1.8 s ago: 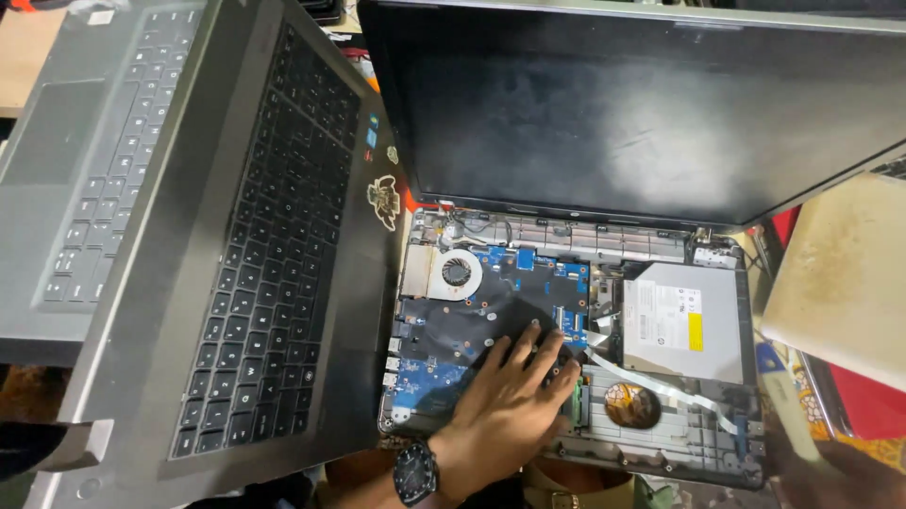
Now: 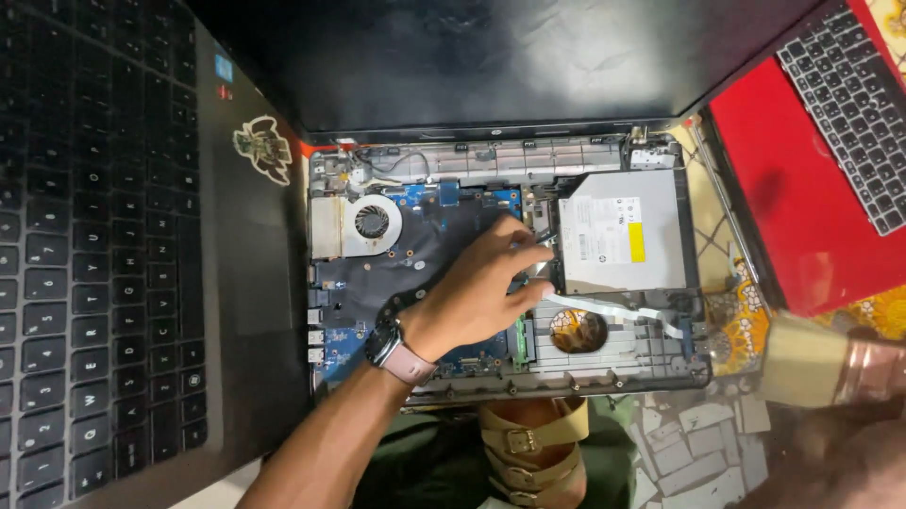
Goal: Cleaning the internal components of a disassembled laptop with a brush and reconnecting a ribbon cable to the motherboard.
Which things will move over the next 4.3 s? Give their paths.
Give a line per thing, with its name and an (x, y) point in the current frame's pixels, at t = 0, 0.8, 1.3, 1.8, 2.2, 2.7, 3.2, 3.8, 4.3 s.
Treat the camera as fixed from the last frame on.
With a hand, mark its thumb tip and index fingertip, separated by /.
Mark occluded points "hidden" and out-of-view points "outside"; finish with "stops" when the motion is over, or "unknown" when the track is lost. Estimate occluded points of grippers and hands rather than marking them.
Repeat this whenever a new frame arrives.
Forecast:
paintbrush with cream and blue handle: (866, 372) (722, 308) (795, 277) (735, 315) (727, 306) (716, 301) stops
white ribbon cable: (609, 308) (615, 321) (611, 320) (595, 316) (589, 308) stops
left hand: (548, 289)/(551, 260) (536, 303)/(564, 309) (534, 308)/(570, 310) (532, 260)/(547, 217) (552, 223)/(566, 187) (558, 209)/(567, 221) (553, 229)/(567, 217) (551, 182)/(565, 153) (602, 177)/(634, 149)
right hand: (860, 312)/(876, 412) (747, 320)/(733, 309) (833, 303)/(814, 297) (750, 293)/(748, 288) (738, 289)/(736, 317) (740, 278)/(728, 313) (738, 281)/(724, 318) (741, 278)/(721, 312) (735, 277)/(728, 325)

